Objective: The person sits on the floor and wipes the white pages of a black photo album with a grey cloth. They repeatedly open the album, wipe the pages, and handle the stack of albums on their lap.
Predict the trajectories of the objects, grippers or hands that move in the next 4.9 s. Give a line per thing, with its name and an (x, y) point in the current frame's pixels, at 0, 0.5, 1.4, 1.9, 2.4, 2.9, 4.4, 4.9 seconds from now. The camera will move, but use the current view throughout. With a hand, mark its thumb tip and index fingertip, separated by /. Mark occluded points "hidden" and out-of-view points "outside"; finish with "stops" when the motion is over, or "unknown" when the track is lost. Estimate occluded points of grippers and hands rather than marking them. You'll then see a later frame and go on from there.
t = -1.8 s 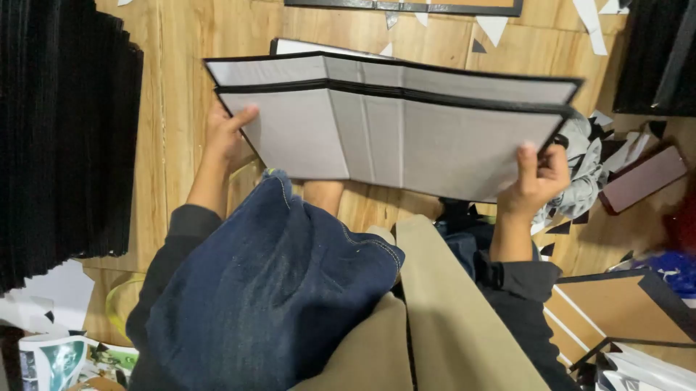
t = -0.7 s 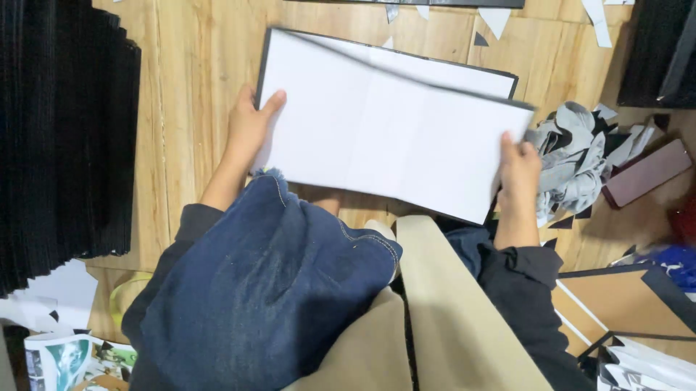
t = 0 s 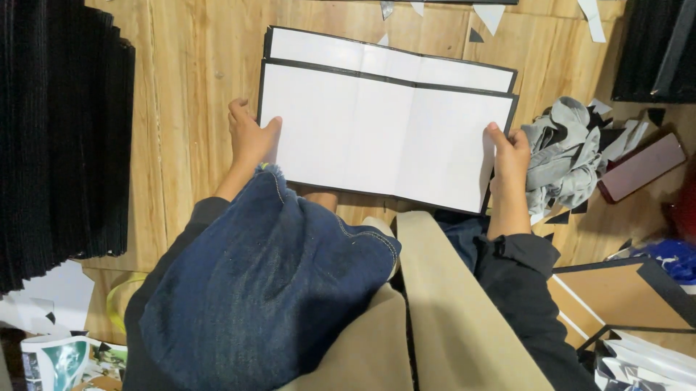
stack of black album covers: (383, 139) (378, 135) (381, 108) (357, 201) (361, 217) (360, 208) (361, 202) (364, 181)
white-lined black album cover: hidden hidden (374, 83) (374, 83) (379, 102) (386, 98) hidden hidden
white-lined black album cover: hidden hidden hidden hidden hidden hidden (381, 104) (367, 164)
left hand: (279, 120)/(245, 103) (250, 85)/(240, 88) (198, 106)/(228, 94) (184, 156)/(224, 155) (187, 126)/(241, 148) (188, 123)/(237, 144) (186, 121)/(223, 138) (192, 123)/(227, 141)
right hand: (493, 127)/(498, 139) (512, 124)/(520, 138) (552, 132)/(528, 120) (520, 166)/(494, 185) (486, 123)/(502, 119) (506, 132)/(524, 112) (491, 120)/(501, 104) (524, 176)/(518, 168)

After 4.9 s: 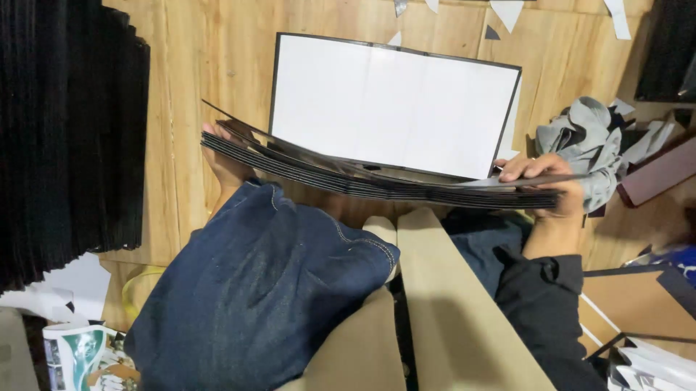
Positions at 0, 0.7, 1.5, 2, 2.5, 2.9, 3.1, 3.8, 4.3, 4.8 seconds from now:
stack of black album covers: (372, 188) (364, 220) (367, 213) (370, 184) (372, 202) (365, 207) (365, 203) (361, 206) stops
grey cloth: (582, 141) (582, 141) (582, 141) (582, 141) (582, 141) (582, 141) (542, 145) (487, 41) (497, 45) (512, 41)
white-lined black album cover: (391, 106) (391, 106) (390, 107) (373, 166) hidden hidden hidden hidden hidden hidden
left hand: (204, 129)/(237, 146) (192, 131)/(224, 145) (199, 124)/(227, 142) (222, 121)/(214, 119) (180, 148)/(219, 137) (191, 148)/(231, 159) (192, 147)/(230, 159) (198, 154)/(230, 171) stops
right hand: (536, 184)/(530, 176) (506, 129)/(509, 122) (503, 136)/(515, 114) (510, 194)/(508, 183) (494, 189)/(469, 190) (554, 123)/(565, 112) (543, 135)/(557, 126) (436, 116)/(451, 69) (448, 77)/(451, 59) (501, 62)/(522, 46)

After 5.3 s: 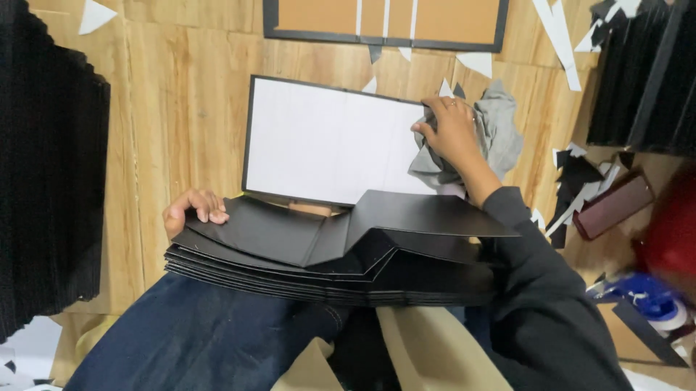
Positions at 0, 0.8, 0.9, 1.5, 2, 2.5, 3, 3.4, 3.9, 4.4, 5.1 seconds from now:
stack of black album covers: (339, 252) (342, 250) (341, 249) (343, 254) (339, 256) (343, 255) (347, 256) (348, 253) (358, 261) (339, 270) (331, 253)
grey cloth: (474, 136) (475, 136) (474, 136) (485, 144) (499, 151) (526, 181) (506, 159) (508, 146) (502, 157) (502, 157) (444, 150)
left hand: (173, 206)/(202, 220) (174, 199)/(205, 214) (174, 200)/(204, 216) (171, 201)/(204, 214) (170, 206)/(200, 220) (167, 206)/(199, 219) (176, 210)/(206, 224) (177, 204)/(210, 218) (229, 191)/(227, 205) (300, 255)/(312, 226) (293, 167)/(310, 146)
right hand: (415, 126)/(425, 103) (423, 123)/(428, 118) (423, 122)/(431, 115) (477, 102)/(487, 102) (458, 131)/(453, 124) (527, 143)/(530, 130) (453, 133)/(462, 134) (465, 105)/(473, 106) (464, 248)/(445, 243) (397, 143)/(398, 121) (381, 150)/(377, 137)

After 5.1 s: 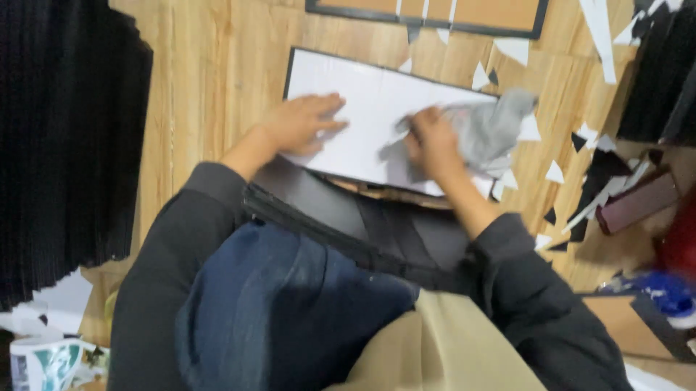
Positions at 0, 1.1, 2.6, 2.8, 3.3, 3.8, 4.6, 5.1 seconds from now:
grey cloth: (478, 130) (444, 93) (597, 134) (602, 83) (512, 119) (518, 111) (525, 105) (525, 117)
left hand: (323, 144)/(342, 125) (313, 160)/(340, 132) (315, 161)/(341, 134) (315, 164)/(340, 135) (309, 164)/(336, 136) (309, 166)/(334, 137) (311, 164)/(334, 135) (310, 170)/(333, 141)
right hand: (409, 133)/(407, 120) (374, 84)/(370, 63) (654, 82)/(682, 61) (510, 70)/(526, 44) (382, 161)/(379, 151) (397, 141)/(401, 141) (394, 136)/(394, 128) (403, 110)/(400, 100)

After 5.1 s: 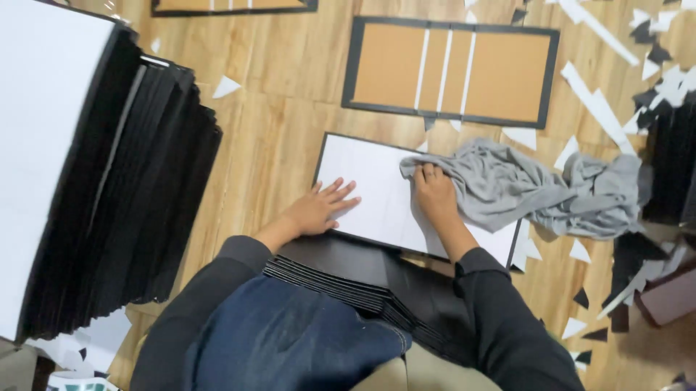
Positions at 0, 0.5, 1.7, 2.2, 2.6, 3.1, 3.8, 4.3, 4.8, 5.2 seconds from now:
grey cloth: (527, 190) (522, 199) (533, 189) (532, 189) (531, 197) (550, 197) (541, 198) (548, 193) (536, 189) (541, 187)
right hand: (423, 178)/(420, 170) (438, 225)/(433, 216) (436, 223)/(435, 222) (439, 232)/(444, 229) (425, 253)/(425, 247) (481, 241)/(483, 242) (448, 244)/(451, 240) (488, 247)/(494, 249) (436, 200)/(437, 185) (438, 188)/(443, 165)

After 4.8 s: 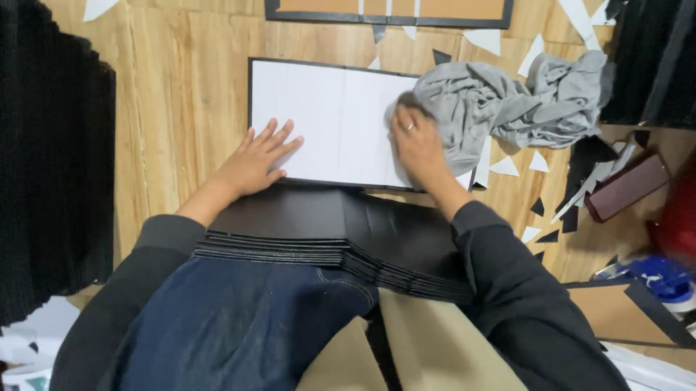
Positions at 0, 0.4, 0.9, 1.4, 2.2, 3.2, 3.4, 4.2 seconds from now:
grey cloth: (500, 106) (505, 103) (517, 99) (507, 97) (472, 102) (472, 106) (499, 103) (569, 123)
left hand: (285, 175)/(301, 143) (285, 175)/(302, 144) (283, 178)/(298, 145) (283, 177)/(298, 144) (287, 177)/(317, 164) (319, 99)/(331, 79) (332, 154)/(343, 134) (217, 156)/(214, 145)
right hand: (393, 133)/(393, 115) (394, 118)/(398, 90) (418, 114)/(427, 87) (407, 113)/(409, 84) (349, 145)/(339, 124) (369, 150)/(373, 100) (457, 147)/(458, 120) (470, 230)/(464, 206)

